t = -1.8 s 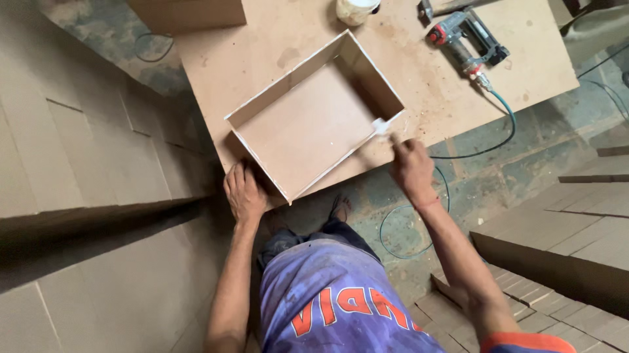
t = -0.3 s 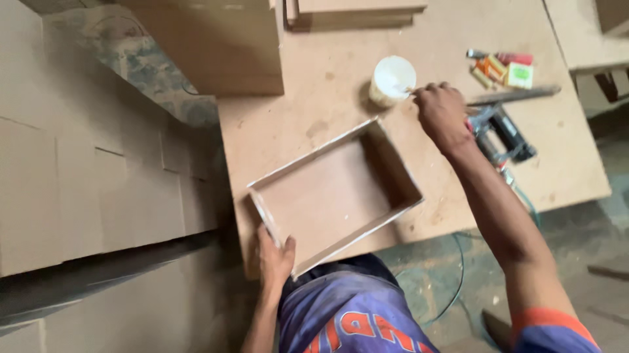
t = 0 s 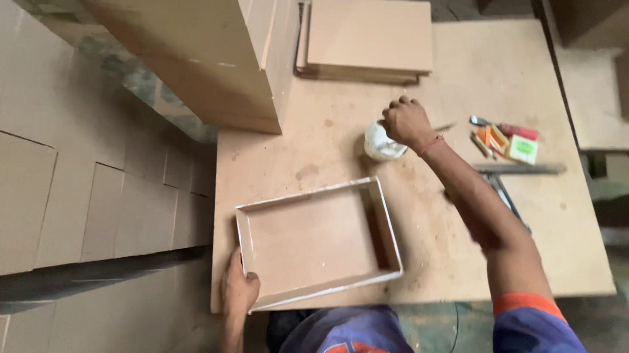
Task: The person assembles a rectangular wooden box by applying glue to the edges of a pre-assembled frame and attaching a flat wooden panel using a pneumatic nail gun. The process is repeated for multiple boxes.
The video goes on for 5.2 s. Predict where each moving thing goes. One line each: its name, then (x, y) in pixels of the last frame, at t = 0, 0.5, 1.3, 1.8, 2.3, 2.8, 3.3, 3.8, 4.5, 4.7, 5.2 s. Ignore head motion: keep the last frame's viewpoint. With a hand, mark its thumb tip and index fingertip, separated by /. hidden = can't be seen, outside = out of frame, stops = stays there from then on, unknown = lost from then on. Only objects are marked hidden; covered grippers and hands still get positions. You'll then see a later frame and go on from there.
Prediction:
rectangular wooden box frame: (316, 245) (324, 248) (322, 271) (322, 271) (322, 271) (322, 271) hidden hidden hidden hidden hidden
flat wooden panel: (370, 34) (375, 28) (338, 246) (313, 235) (321, 233) (321, 234) (318, 232) (326, 229) (314, 234) (310, 234) (306, 237)
wooden-handled glue brush: (425, 134) (394, 150) stops
left hand: (250, 274)/(242, 244) (261, 255)/(241, 239) (279, 278)/(250, 243) (245, 263)/(230, 236) (272, 250)/(249, 223) (274, 256)/(252, 229) (266, 290)/(248, 263) (272, 286)/(262, 269) (254, 291)/(247, 280) (248, 292)/(240, 283) (242, 292)/(237, 283)
right hand: (383, 125)/(391, 122) (390, 69)/(391, 52) (442, 236)/(424, 216) (399, 269)/(408, 241) (391, 266)/(397, 236) (389, 261)/(397, 233) (398, 277)/(401, 263) (410, 270)/(409, 262) (395, 275)/(399, 269) (390, 277)/(393, 271) (387, 282)/(390, 276)

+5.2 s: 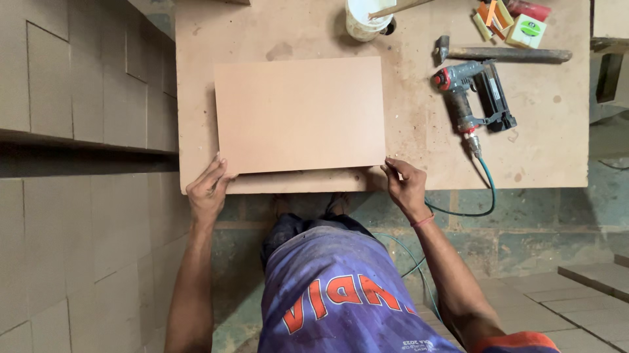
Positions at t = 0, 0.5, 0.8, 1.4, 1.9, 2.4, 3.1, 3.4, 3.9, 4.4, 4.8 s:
flat wooden panel: (300, 115) (301, 118) (311, 116) (314, 109) (316, 104) (314, 104) (313, 104) (313, 104) (312, 104) stops
gray and red pneumatic nail gun: (473, 96) (473, 96) (481, 97) (465, 152) (423, 167) (415, 166) (394, 170) (377, 172) (372, 171) (325, 175) (312, 172)
left hand: (230, 172)/(224, 161) (231, 177)/(225, 164) (241, 176)/(235, 163) (250, 167)/(243, 153) (257, 164)/(248, 149) (258, 164)/(249, 150) (256, 164)/(248, 150) (257, 165)/(249, 149) (259, 164)/(250, 149) (255, 162)/(251, 148) (250, 158)/(251, 146)
right hand: (384, 165)/(388, 159) (442, 139)/(473, 116) (455, 123)/(495, 94) (472, 175)/(471, 158) (431, 172)/(434, 189) (423, 174)/(431, 192) (405, 180)/(412, 194) (389, 184)/(399, 197) (387, 182)/(394, 194) (348, 186)/(358, 197) (340, 183)/(349, 194)

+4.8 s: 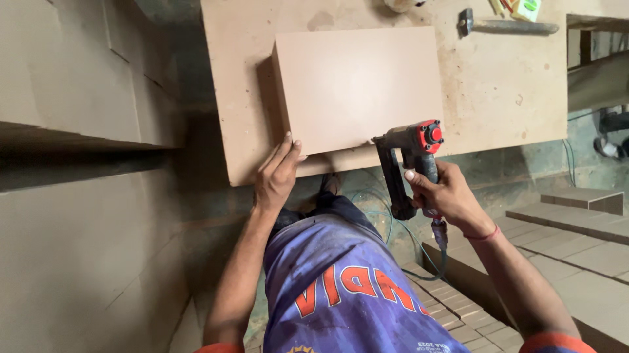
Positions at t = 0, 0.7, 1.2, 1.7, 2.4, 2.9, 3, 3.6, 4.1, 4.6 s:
rectangular wooden box frame: (352, 94) (347, 90) (349, 83) (344, 83) (352, 87) (339, 91) (343, 90) (334, 107) (317, 106) (305, 110)
flat wooden panel: (360, 90) (355, 86) (356, 82) (351, 80) (357, 84) (343, 87) (347, 86) (334, 102) (316, 102) (305, 106)
gray and red pneumatic nail gun: (412, 164) (370, 169) (339, 168) (335, 167) (391, 134) (361, 77) (362, 74) (449, 148) (488, 143) (487, 143)
left hand: (294, 151)/(297, 138) (297, 153)/(295, 139) (279, 169)/(298, 138) (282, 172)/(296, 138) (287, 94)/(277, 71) (262, 52)/(268, 41) (262, 55)/(267, 44) (277, 90)/(243, 70) (405, 149)/(411, 108) (402, 143)/(410, 109)
right hand: (407, 171)/(412, 181) (368, 178)/(372, 184) (338, 182)/(347, 185) (332, 179)/(342, 184) (394, 158)/(405, 159) (371, 99)/(386, 98) (372, 94)/(385, 94) (446, 162)/(447, 155) (484, 158)/(486, 150) (487, 159)/(497, 161)

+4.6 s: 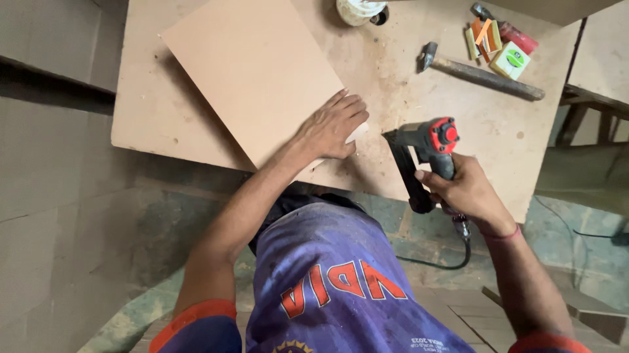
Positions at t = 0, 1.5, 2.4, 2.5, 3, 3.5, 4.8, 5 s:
rectangular wooden box frame: (263, 84) (273, 79) (275, 80) (275, 82) (272, 85) (277, 87) (278, 82) (277, 77)
flat wooden panel: (263, 80) (277, 75) (278, 76) (279, 77) (277, 80) (282, 82) (283, 77) (279, 72)
gray and red pneumatic nail gun: (425, 159) (402, 154) (387, 156) (381, 161) (365, 168) (355, 176) (382, 164) (411, 155)
left hand: (351, 144)/(366, 112) (338, 164)/(340, 147) (316, 176)/(317, 160) (308, 179)/(308, 166) (297, 185)/(297, 173) (293, 184)/(296, 174) (298, 174)/(297, 168) (304, 170)/(303, 165)
right hand: (421, 174)/(430, 180) (397, 168)/(410, 174) (384, 171)/(399, 178) (378, 176)/(394, 184) (363, 183)/(380, 190) (354, 193)/(372, 200) (377, 178)/(386, 182) (400, 165)/(412, 168)

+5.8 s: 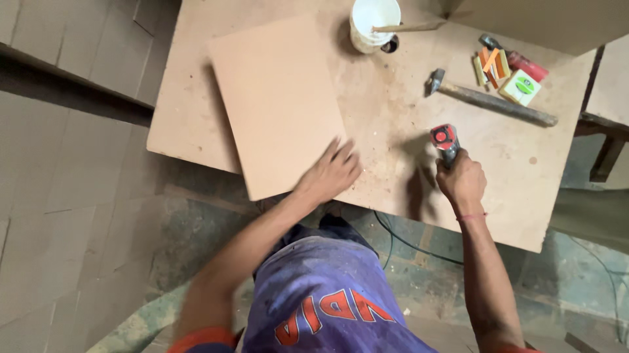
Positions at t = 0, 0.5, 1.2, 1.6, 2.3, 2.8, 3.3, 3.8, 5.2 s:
rectangular wooden box frame: (277, 110) (266, 103) (281, 94) (278, 95) (277, 96) (279, 95) (277, 97) (282, 97) (291, 95)
flat wooden panel: (277, 106) (266, 100) (281, 90) (278, 92) (276, 93) (279, 91) (278, 93) (284, 93) (294, 90)
gray and red pneumatic nail gun: (446, 149) (451, 168) (409, 126) (406, 122) (400, 124) (378, 135) (363, 141) (357, 144) (323, 161)
left hand: (349, 175)/(353, 162) (283, 155)/(283, 142) (353, 130)/(357, 118) (352, 130)/(356, 117) (347, 132)/(349, 120) (318, 144)/(321, 132) (304, 154)/(303, 144) (300, 155)/(301, 139) (267, 172)/(267, 164)
right hand: (440, 162)/(456, 159) (446, 167)/(450, 179) (403, 123)/(414, 146) (402, 121)/(413, 144) (396, 122)/(408, 143) (375, 133)/(390, 153) (362, 142)/(376, 160) (353, 144)/(370, 163) (322, 164)/(341, 179)

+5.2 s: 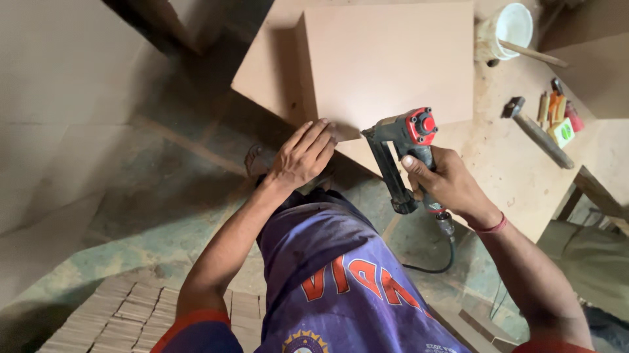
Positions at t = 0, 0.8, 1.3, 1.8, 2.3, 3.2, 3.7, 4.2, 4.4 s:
rectangular wooden box frame: (385, 73) (388, 72) (389, 72) (375, 73) (319, 64) (369, 28) (374, 34) stops
flat wooden panel: (391, 69) (394, 68) (395, 69) (377, 69) (321, 60) (373, 25) (379, 32) stops
gray and red pneumatic nail gun: (403, 155) (385, 159) (387, 159) (454, 176) (472, 221) (456, 154) (443, 154) stops
left hand: (328, 148)/(330, 138) (323, 147)/(326, 138) (334, 153)/(327, 140) (338, 150)/(338, 141) (415, 119)/(429, 105) (373, 123)/(381, 115) (380, 128)/(386, 120) stops
right hand: (403, 158)/(415, 179) (387, 166)/(399, 182) (389, 165)/(401, 181) (453, 177)/(449, 191) (472, 216)/(463, 231) (461, 153)/(454, 173) (446, 148)/(440, 170) stops

